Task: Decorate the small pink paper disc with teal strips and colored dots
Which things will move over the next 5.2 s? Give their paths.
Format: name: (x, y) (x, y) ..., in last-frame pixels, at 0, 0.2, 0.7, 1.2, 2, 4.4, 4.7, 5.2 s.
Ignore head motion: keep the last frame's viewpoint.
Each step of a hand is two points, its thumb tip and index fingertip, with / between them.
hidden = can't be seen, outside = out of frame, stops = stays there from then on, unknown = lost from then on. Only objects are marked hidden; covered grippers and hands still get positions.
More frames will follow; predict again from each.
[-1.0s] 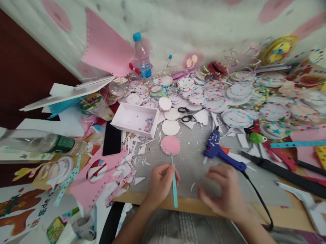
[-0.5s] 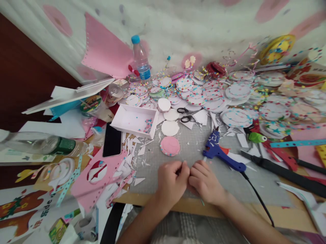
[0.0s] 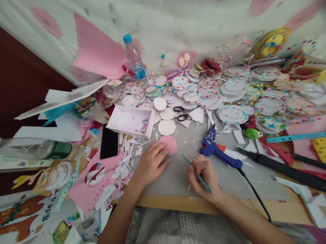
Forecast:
teal tweezers: (198, 174) (198, 174) (192, 172) (189, 171) (189, 172) (204, 140) (160, 104) (133, 112)
left hand: (167, 159)/(170, 153) (166, 156)/(167, 154) (168, 157)/(164, 157) (168, 157)/(164, 156) (168, 157)/(165, 155) outside/(165, 222) (147, 157)/(145, 136) (146, 159)/(144, 135)
right hand: (191, 167)/(197, 175) (190, 166)/(197, 174) (185, 165)/(191, 172) (183, 167)/(187, 171) (184, 167)/(187, 173) (189, 137)/(189, 127) (151, 109)/(153, 107) (134, 115)/(130, 113)

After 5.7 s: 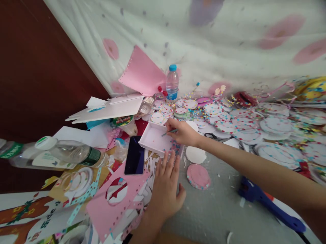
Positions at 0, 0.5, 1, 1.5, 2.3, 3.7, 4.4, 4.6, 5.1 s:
teal tweezers: (171, 131) (253, 183) (255, 209) (261, 208) (257, 198) (252, 218) (254, 219) (261, 221) (271, 231)
left hand: (176, 185)/(181, 156) (195, 187)/(197, 173) (217, 196)/(215, 191) (208, 189)/(210, 188) (214, 195)/(213, 195) (215, 197)/(214, 199) (220, 199)/(218, 206) (215, 197)/(217, 201) (219, 213)/(224, 209)
right hand: (170, 134)/(171, 131) (240, 179)/(259, 179) (253, 207)/(268, 209) (252, 204)/(266, 211) (252, 195)/(255, 195) (234, 206)/(240, 208) (235, 209)/(243, 212) (241, 209)/(251, 212) (246, 213)/(260, 221)

